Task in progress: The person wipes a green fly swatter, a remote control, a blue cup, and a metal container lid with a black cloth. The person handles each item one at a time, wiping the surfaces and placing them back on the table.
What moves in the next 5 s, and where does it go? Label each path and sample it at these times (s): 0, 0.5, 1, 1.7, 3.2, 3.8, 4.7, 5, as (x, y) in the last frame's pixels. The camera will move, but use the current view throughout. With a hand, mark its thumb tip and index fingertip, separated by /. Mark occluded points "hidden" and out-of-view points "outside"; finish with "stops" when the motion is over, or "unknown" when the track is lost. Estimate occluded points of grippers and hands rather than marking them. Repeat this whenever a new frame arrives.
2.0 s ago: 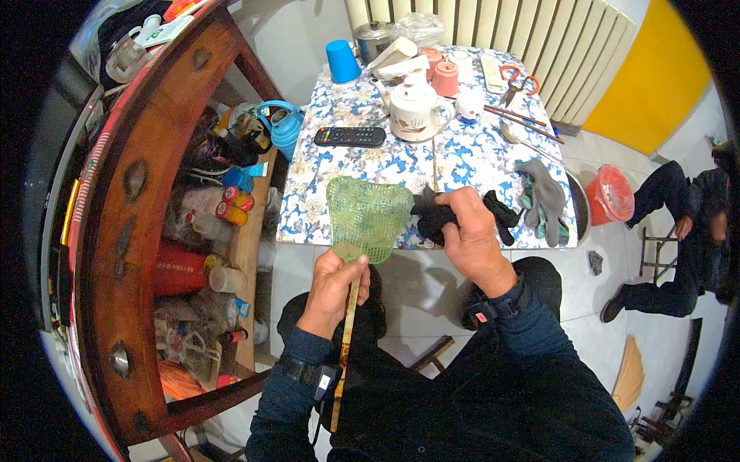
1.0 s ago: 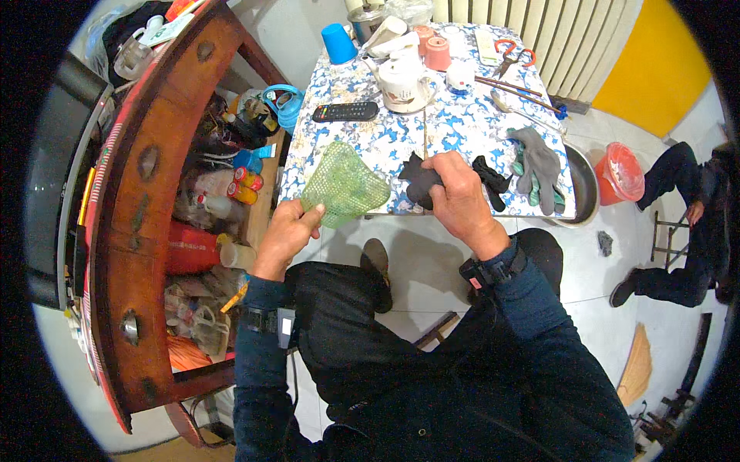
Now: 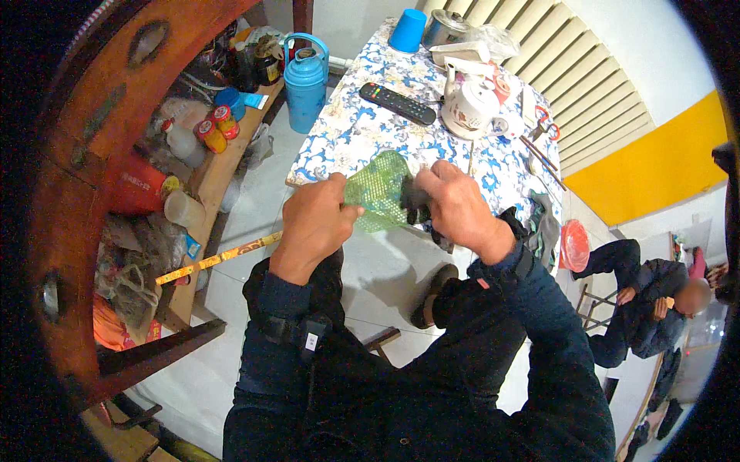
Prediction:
green fly swatter with yellow handle: (373, 195) (374, 202) (379, 210) (381, 194) (404, 154) (358, 130) (224, 151) (227, 147)
black cloth: (416, 201) (398, 190) (374, 179) (434, 208) (437, 207) (441, 202) stops
left hand: (358, 210)/(336, 204) (360, 210)/(341, 202) (361, 209)/(341, 204) (363, 208)/(339, 205) (375, 177)/(356, 183) (326, 153)/(328, 166) (268, 157)/(300, 166) (266, 156)/(304, 162)
right hand: (434, 198)/(422, 186) (420, 188)/(404, 174) (398, 174)/(377, 164) (455, 210)/(440, 197) (449, 220)/(448, 199) stops

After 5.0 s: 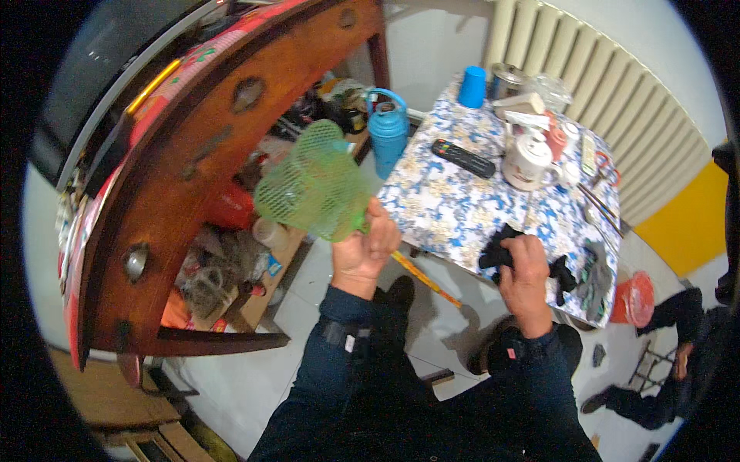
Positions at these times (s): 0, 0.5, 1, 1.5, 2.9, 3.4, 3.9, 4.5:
green fly swatter with yellow handle: (316, 188) (326, 178) (361, 176) (427, 108) (90, 186) (105, 166) (101, 169) (95, 174)
left hand: (347, 199)/(377, 207) (350, 191)/(374, 196) (376, 197)/(392, 199) (393, 140)/(421, 159) (66, 211)/(66, 210) (83, 190)/(79, 187) (79, 188)/(78, 185) (73, 241)/(73, 234)
right hand: (509, 266)/(507, 244) (507, 266)/(506, 243) (511, 261)/(510, 243) (510, 255)/(510, 238) (507, 247)/(510, 232) stops

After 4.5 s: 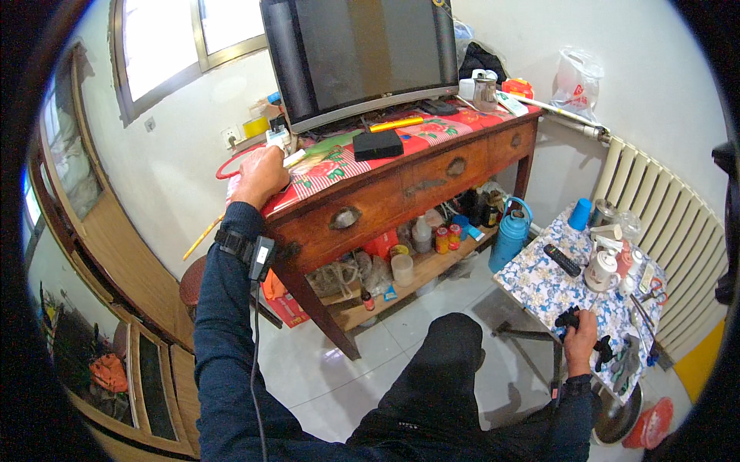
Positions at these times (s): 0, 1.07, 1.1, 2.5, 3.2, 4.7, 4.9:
black cloth: (568, 319) (567, 319) (568, 320) (531, 264) (510, 278) (556, 302) (554, 301)
left hand: (280, 169)/(278, 164) (301, 166)/(299, 152) (299, 166)/(299, 152) (499, 260)/(498, 265) (495, 258)/(494, 264) (508, 262)/(508, 266) (531, 266)/(532, 270)
right hand: (574, 327)/(578, 314) (574, 328)/(578, 317) (573, 329)/(578, 316) (538, 270)/(536, 258) (514, 284)/(508, 273) (549, 314)/(560, 303) (548, 314)/(557, 305)

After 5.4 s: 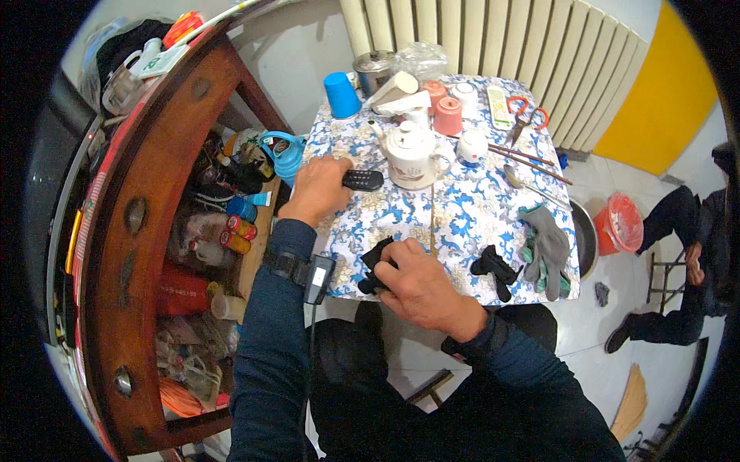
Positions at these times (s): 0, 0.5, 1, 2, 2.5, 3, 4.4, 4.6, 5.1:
black cloth: (375, 266) (394, 262) (431, 270) (413, 291) (417, 287) (418, 268) (404, 242) (387, 235) (366, 237)
black remote control: (349, 179) (335, 213) (366, 252) (361, 239) (320, 255) (326, 255) (347, 255) (358, 260) (381, 277)
left hand: (347, 194)/(347, 170) (346, 232)/(327, 217) (369, 269)/(355, 244) (304, 240)/(364, 207) (265, 239)/(320, 225) (273, 235)/(328, 226) (299, 226)/(353, 231) (318, 228)/(363, 225) (340, 235)/(387, 240)
right hand: (386, 293)/(383, 274) (399, 273)/(407, 260) (420, 239)/(415, 241) (407, 253)/(403, 256) (409, 256)/(403, 257) (415, 267)/(414, 245) (403, 234)/(404, 207) (391, 248)/(390, 210) (381, 239)/(374, 225)

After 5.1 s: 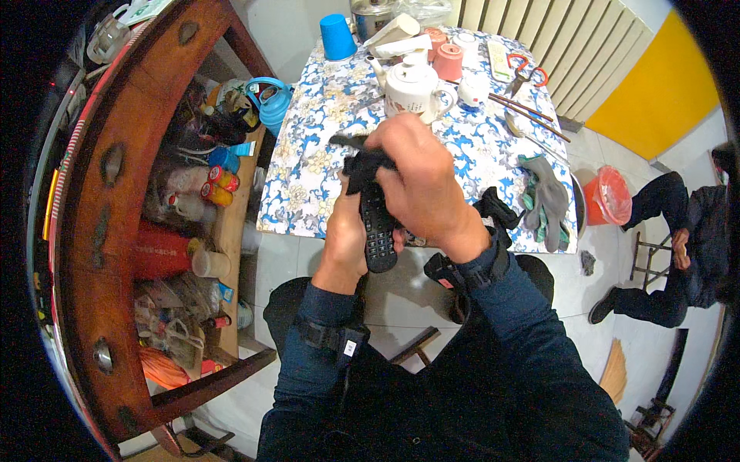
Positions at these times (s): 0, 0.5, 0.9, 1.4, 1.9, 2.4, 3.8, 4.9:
black cloth: (364, 167) (360, 184) (423, 145) (334, 210) (407, 195) (418, 177) (388, 242) (358, 236)
black remote control: (376, 217) (364, 216) (347, 205) (347, 200) (324, 198) (319, 198) (305, 192) (349, 181)
left hand: (333, 170)/(383, 179) (315, 174)/(368, 177) (296, 168)/(366, 180) (305, 170)/(351, 160) (272, 165)/(335, 169) (264, 168)/(329, 162) (255, 161)/(305, 162) (328, 165)/(356, 174)
right hand: (380, 171)/(375, 153) (392, 186)/(378, 167) (430, 145)/(425, 120) (362, 212)/(345, 185) (421, 195)/(406, 177) (427, 171)/(419, 157) (405, 240)/(385, 229) (376, 238)/(360, 214)

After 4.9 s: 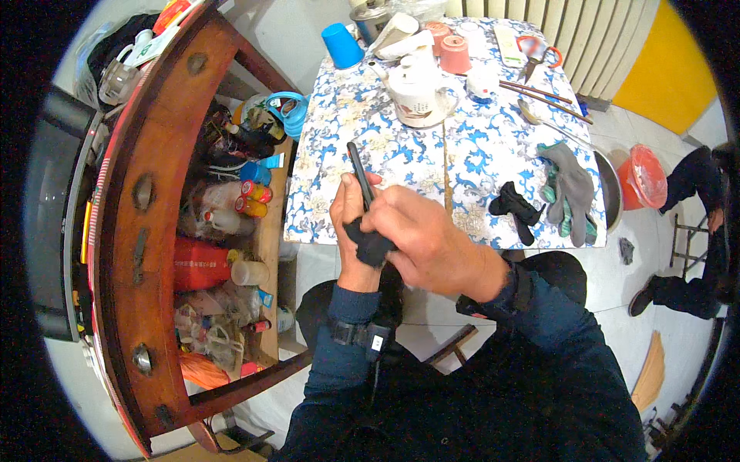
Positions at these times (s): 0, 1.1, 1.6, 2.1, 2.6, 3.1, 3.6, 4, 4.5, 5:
black cloth: (370, 244) (407, 144) (359, 257) (415, 161) (354, 247) (368, 261) (375, 227) (421, 160) (394, 168) (384, 198)
black remote control: (364, 188) (392, 214) (357, 198) (365, 206) (356, 192) (337, 202) (363, 203) (383, 205) (397, 214) (373, 207)
left hand: (342, 175)/(372, 181) (361, 191)/(410, 198) (332, 173)/(372, 178) (330, 174)/(380, 177) (325, 173)/(368, 173) (294, 181)/(348, 172) (334, 183)/(369, 174) (348, 179)/(391, 173) (360, 181)/(407, 193) (341, 176)/(388, 185)
right hand: (390, 244)/(369, 222) (418, 151)/(409, 129) (378, 252)/(363, 240) (422, 163)/(411, 146) (377, 250)/(356, 233) (386, 262)/(368, 247) (392, 215)/(382, 205) (431, 158)/(422, 138) (422, 164)/(402, 146) (401, 197)/(388, 180)

